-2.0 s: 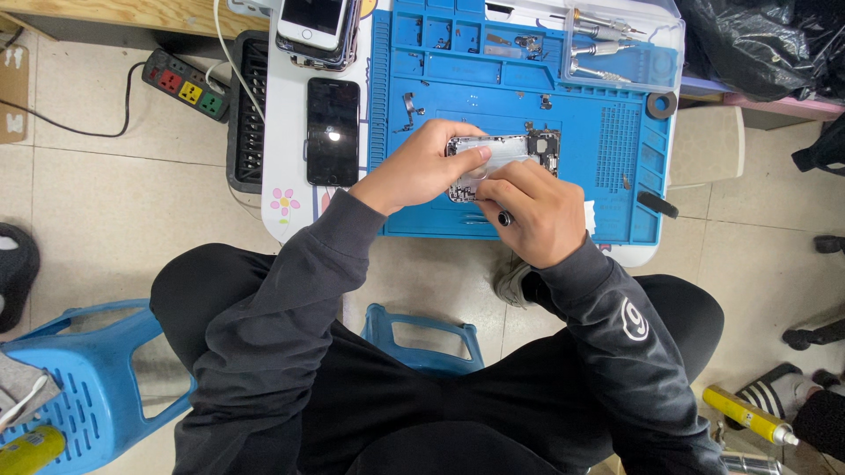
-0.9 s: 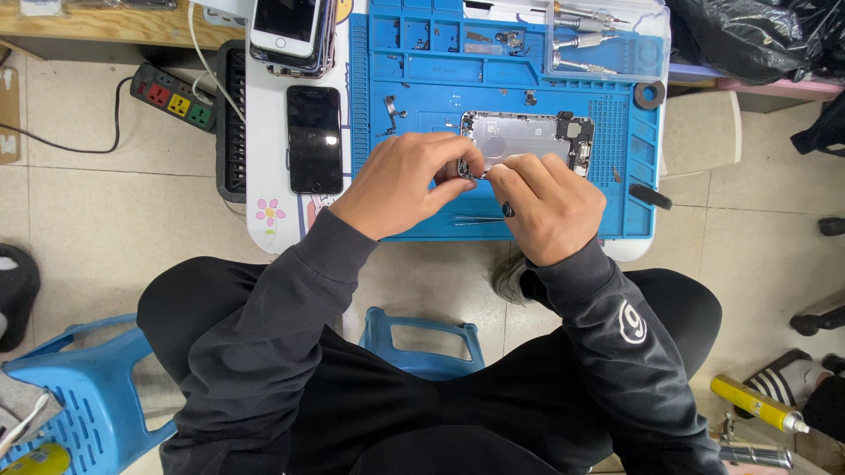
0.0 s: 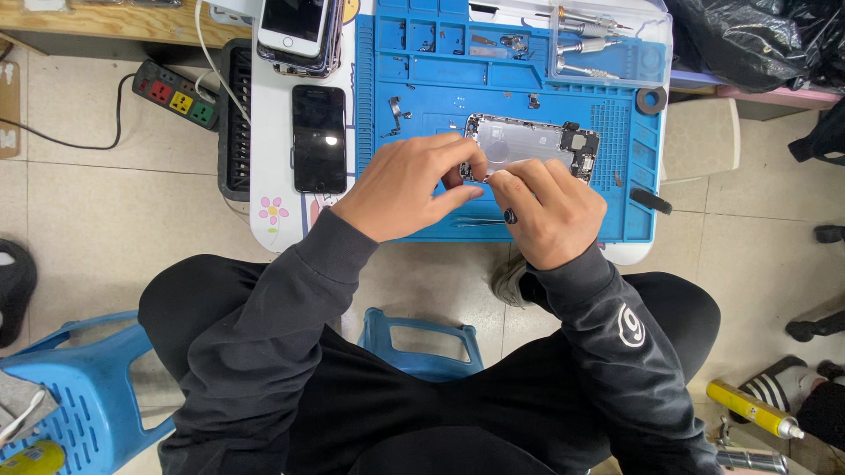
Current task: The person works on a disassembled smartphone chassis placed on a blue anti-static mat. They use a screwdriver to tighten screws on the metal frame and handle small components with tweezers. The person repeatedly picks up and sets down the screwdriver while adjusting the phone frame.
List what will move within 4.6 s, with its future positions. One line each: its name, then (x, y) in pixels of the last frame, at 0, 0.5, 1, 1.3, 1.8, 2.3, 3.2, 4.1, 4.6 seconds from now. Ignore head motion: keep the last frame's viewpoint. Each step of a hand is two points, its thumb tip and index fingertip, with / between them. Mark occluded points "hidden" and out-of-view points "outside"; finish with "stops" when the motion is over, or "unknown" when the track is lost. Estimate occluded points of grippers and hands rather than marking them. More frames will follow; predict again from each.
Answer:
silver smartphone chassis: (531, 149) (535, 150) (533, 151) (513, 161) (498, 168) (502, 179) (515, 174) stops
blue precision screwdriver: (511, 214) (515, 216) (515, 214) (508, 217) (510, 213) (532, 196) (547, 190) (548, 190) (546, 196)
left hand: (475, 192)/(481, 178) (475, 186)/(481, 178) (471, 191)/(481, 177) (452, 203)/(469, 188) (453, 194)/(463, 193) (472, 193)/(478, 184) (483, 183)/(496, 177) (489, 178)/(498, 175) (491, 188)/(498, 176)
right hand: (498, 175)/(498, 183) (502, 170)/(502, 187) (498, 170)/(498, 185) (491, 182)/(487, 191) (482, 187)/(480, 191) (487, 182)/(488, 184) (499, 175)/(498, 176) stops

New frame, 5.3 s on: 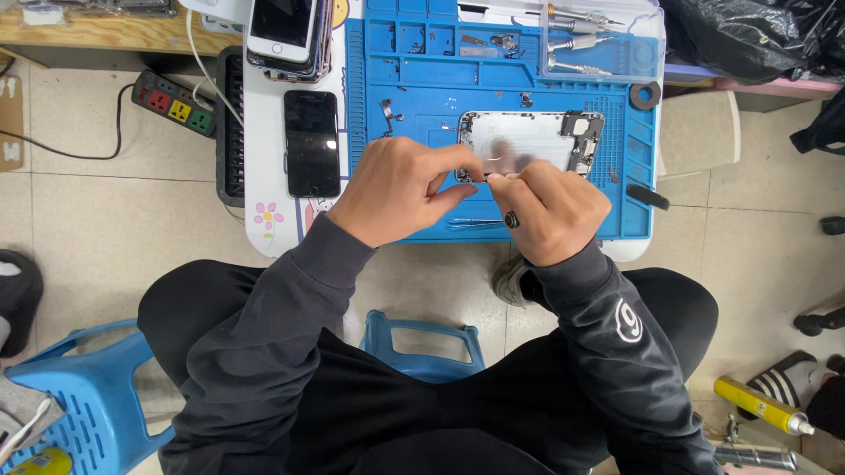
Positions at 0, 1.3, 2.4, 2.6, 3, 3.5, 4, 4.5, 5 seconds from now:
silver smartphone chassis: (529, 144) (511, 117) (483, 189) (478, 190) (479, 187) (470, 186) stops
blue precision screwdriver: (512, 218) (649, 181) (626, 89) (626, 88) (633, 81) (515, 137) (515, 134) (519, 133) (533, 129)
left hand: (465, 185)/(477, 177) (467, 154)/(467, 123) (455, 198)/(463, 156) (454, 206)/(456, 155) (447, 210)/(451, 151) (445, 205)/(444, 155) (462, 160)/(464, 151) (460, 157)/(467, 155) (473, 165)/(463, 140)
right hand: (505, 165)/(504, 195) (634, 134)/(606, 119) (603, 90)/(601, 96) (603, 90)/(601, 97) (606, 71)/(600, 83) (493, 129)/(487, 140) (509, 123)/(500, 137) (510, 123)/(501, 137) (524, 115)/(512, 129)

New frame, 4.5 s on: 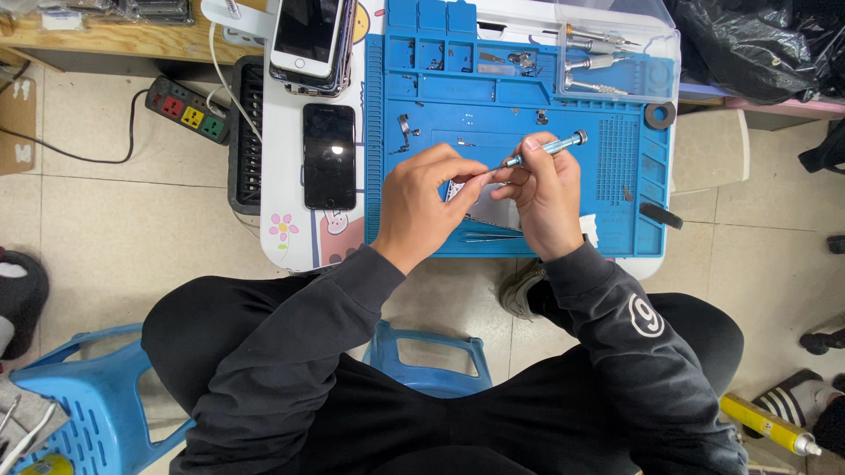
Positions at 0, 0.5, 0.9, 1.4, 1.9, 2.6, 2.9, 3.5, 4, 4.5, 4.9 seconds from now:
silver smartphone chassis: (487, 206) (487, 206) (494, 202) (497, 204) (500, 212) (492, 183) (480, 183) (473, 184) (470, 184) (467, 183) (461, 182)
blue precision screwdriver: (539, 152) (553, 148) (585, 131) (568, 140) (562, 143) (521, 162) (499, 161) (491, 162) (488, 162) (471, 166) (464, 169)
left hand: (481, 174)/(488, 172) (495, 183)/(485, 158) (470, 193)/(455, 198) (456, 221)/(466, 173) (453, 211)/(466, 184) (453, 184)/(458, 172) (455, 188)/(467, 168) (453, 188)/(464, 170) (459, 185)/(461, 172) (460, 188)/(459, 172) (450, 191)/(452, 166)
right hand: (529, 142)/(520, 154) (545, 135)/(532, 147) (607, 117)/(557, 130) (573, 120)/(542, 134) (590, 117)/(560, 136) (522, 141)/(518, 153) (482, 155)/(491, 165) (478, 158)/(484, 168) (475, 160)/(483, 168) (472, 158)/(471, 158) (467, 150)/(471, 152)

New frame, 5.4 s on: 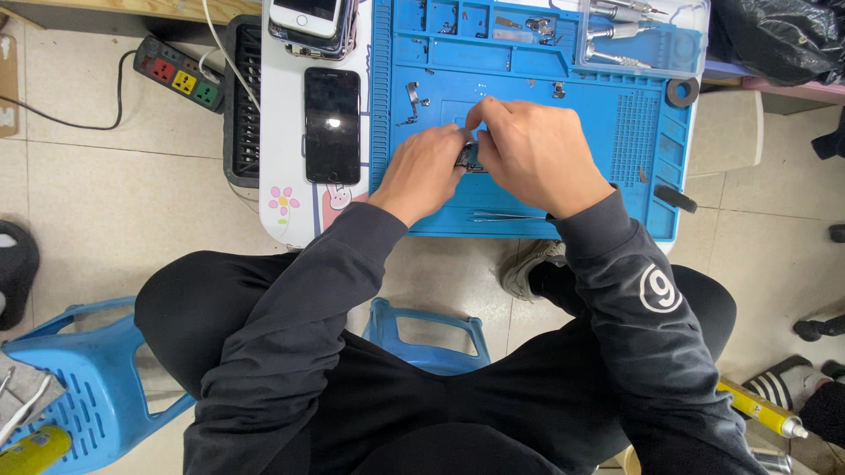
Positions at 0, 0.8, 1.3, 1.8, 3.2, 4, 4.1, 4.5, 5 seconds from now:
silver smartphone chassis: (470, 158) (464, 160) (465, 158) (463, 158) (461, 158) (467, 159) (465, 159) (468, 159) (508, 158)
blue precision screwdriver: (475, 145) hidden hidden hidden hidden hidden hidden hidden (559, 147)
left hand: (461, 164)/(461, 148) (459, 168)/(457, 161) (455, 166)/(460, 145) (452, 168)/(460, 146) (455, 170)/(463, 145) (455, 169)/(468, 154) (454, 171)/(460, 160) (456, 169)/(463, 156) (460, 166)/(476, 138)
right hand: (485, 128)/(483, 127) (478, 132)/(484, 133) (486, 135)/(483, 130) (486, 138)/(488, 133) (483, 139)/(485, 134) (483, 129)/(508, 159) (483, 129)/(507, 163) (487, 128)/(506, 155) (536, 134)/(537, 131)

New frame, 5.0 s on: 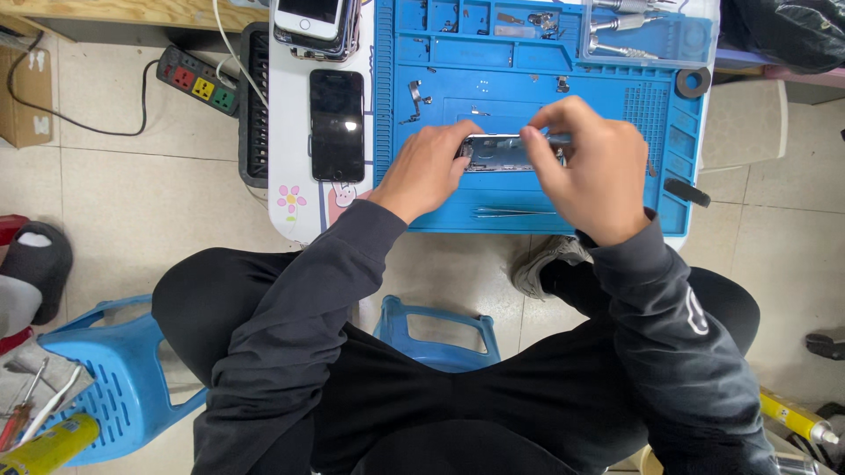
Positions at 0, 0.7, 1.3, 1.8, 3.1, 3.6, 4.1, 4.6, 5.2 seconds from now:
silver smartphone chassis: (510, 153) (521, 111) (524, 112) (524, 112) (542, 118) stops
blue precision screwdriver: (557, 140) (553, 147) (530, 151) (534, 150) (530, 151) (527, 158) stops
left hand: (462, 161)/(478, 134) (468, 113)/(479, 86) (475, 121)/(486, 86) (476, 109)/(494, 95) (491, 118)/(508, 86) stops
right hand: (534, 128)/(534, 124) (523, 144)/(522, 134) (503, 146)/(501, 148) (510, 146)/(506, 145) (501, 151)/(512, 151) stops

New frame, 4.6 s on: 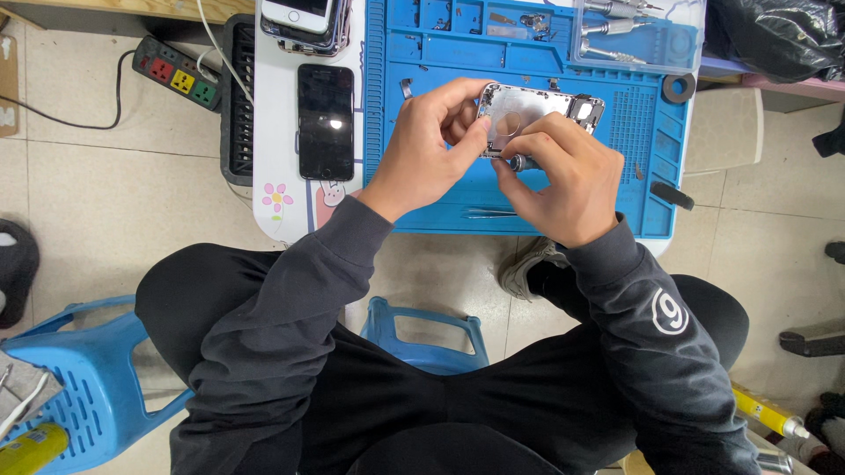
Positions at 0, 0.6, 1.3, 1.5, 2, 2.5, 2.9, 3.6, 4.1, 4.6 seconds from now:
silver smartphone chassis: (539, 121) (535, 122) (533, 116) (533, 116) (559, 112) (553, 119) (524, 110) (527, 99) stops
blue precision screwdriver: (520, 162) (518, 163) (528, 154) (528, 154) (563, 168) (623, 151) (586, 179) (589, 146) stops
left hand: (486, 120)/(502, 89) (485, 121)/(504, 94) (483, 113)/(501, 83) (483, 113)/(501, 86) (491, 108)/(509, 71) (488, 91)/(503, 59) (492, 111)/(500, 84) (488, 101)/(495, 66) (474, 94)/(490, 57) (474, 94)/(486, 59)
right hand: (500, 151)/(509, 154) (498, 152)/(506, 153) (508, 150)/(512, 152) (507, 149)/(514, 151) (505, 160)/(538, 148) (578, 113)/(582, 112) (552, 127)/(556, 129) (558, 116)/(569, 126) (554, 120)/(558, 130) (557, 119)/(559, 129)

